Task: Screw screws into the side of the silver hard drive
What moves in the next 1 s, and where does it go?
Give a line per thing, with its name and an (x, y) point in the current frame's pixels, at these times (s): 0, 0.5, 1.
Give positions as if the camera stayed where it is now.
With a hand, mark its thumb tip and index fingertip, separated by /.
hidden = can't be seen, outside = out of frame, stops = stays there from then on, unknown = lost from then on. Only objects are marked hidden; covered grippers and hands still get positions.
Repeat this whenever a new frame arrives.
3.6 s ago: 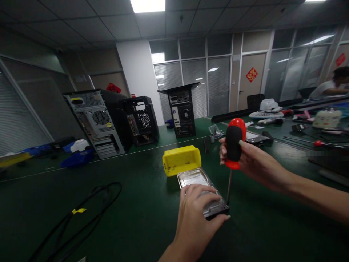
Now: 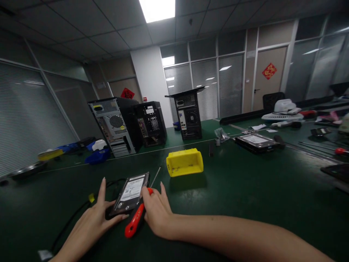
red and black screwdriver: (141, 207) (139, 200) (139, 195)
silver hard drive: (131, 193) (131, 187) (131, 185)
left hand: (124, 206)/(104, 180) (122, 198)/(106, 174) (122, 196)/(104, 175)
right hand: (146, 213)/(142, 195) (144, 204)/(141, 188) (143, 199)/(141, 185)

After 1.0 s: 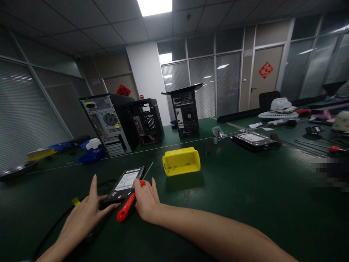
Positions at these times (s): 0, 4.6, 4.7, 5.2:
red and black screwdriver: (133, 196) (286, 170) stops
silver hard drive: (252, 138) (225, 215) (219, 216) (213, 216)
left hand: (115, 198)/(95, 176) (164, 178)/(159, 172) (162, 171)/(154, 162) (170, 171)/(168, 166)
right hand: (138, 201)/(135, 185) outside/(230, 193) (246, 261)/(224, 192) (237, 253)/(221, 193)

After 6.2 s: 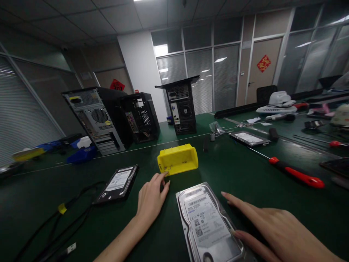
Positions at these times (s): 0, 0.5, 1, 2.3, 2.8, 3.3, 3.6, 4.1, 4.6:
left hand: (168, 182)/(169, 175) (175, 175)/(168, 169) (174, 176)/(170, 168) (186, 161)/(185, 164) (186, 161)/(185, 163) (178, 166)/(178, 165) (178, 165)/(178, 164) (177, 168)/(178, 170) (177, 166)/(178, 169)
right hand: (239, 230)/(224, 197) (240, 230)/(222, 202) (243, 229)/(222, 203) (241, 232)/(222, 204) (242, 231)/(222, 204) (242, 231)/(222, 207) stops

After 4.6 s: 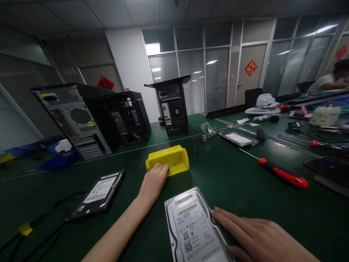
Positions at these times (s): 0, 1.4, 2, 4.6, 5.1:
red and black screwdriver: (275, 170) (275, 170) (275, 170) (232, 138) (159, 144)
left hand: (167, 171)/(167, 173) (162, 200)/(165, 201) (161, 202)/(167, 203) (163, 203)/(169, 201) (162, 205)/(169, 201)
right hand: (237, 244)/(213, 217) (231, 242)/(211, 216) (234, 241)/(211, 216) (235, 134)/(234, 124) (153, 116)/(162, 119)

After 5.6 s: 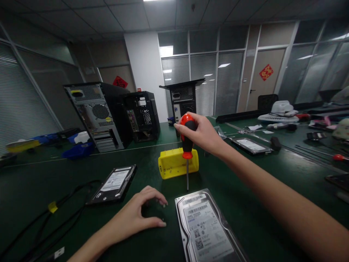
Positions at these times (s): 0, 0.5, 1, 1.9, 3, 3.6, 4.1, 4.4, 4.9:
red and black screwdriver: (188, 147) (197, 143) (199, 146) (184, 151) (179, 155) (179, 158) (181, 160) (192, 158) (190, 161)
small screw: (163, 219) hidden hidden (175, 193) (175, 195) (177, 197) stops
left hand: (166, 223)/(167, 206) (167, 223)/(166, 226) (167, 214)/(168, 218) (173, 194)/(173, 196) (172, 195)/(173, 197) (174, 198)/(175, 200) (173, 200)/(176, 203) (174, 201)/(179, 203) (174, 202)/(179, 203)
right hand: (176, 127)/(180, 129) (182, 126)/(187, 127) (181, 130)/(188, 131) (173, 127)/(181, 130) (169, 130)/(177, 132) (168, 134)/(175, 135) (173, 135)/(180, 136) (190, 130)/(196, 135) (189, 135)/(195, 139)

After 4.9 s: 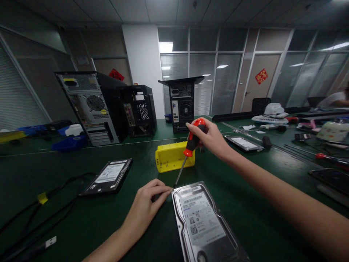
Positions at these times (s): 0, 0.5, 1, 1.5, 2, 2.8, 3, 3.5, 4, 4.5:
red and black screwdriver: (190, 148) (189, 150) (188, 150) (187, 150) (187, 151) (182, 149) (182, 150) (171, 147) (168, 148) (168, 149)
right hand: (188, 126)/(193, 132) (188, 127)/(193, 132) (187, 127)/(192, 133) (187, 127)/(191, 132) (186, 128)/(190, 131) (176, 129)/(180, 129) (176, 130)/(179, 128) (163, 136)/(163, 127) (157, 143)/(157, 121) (156, 131)/(160, 130)

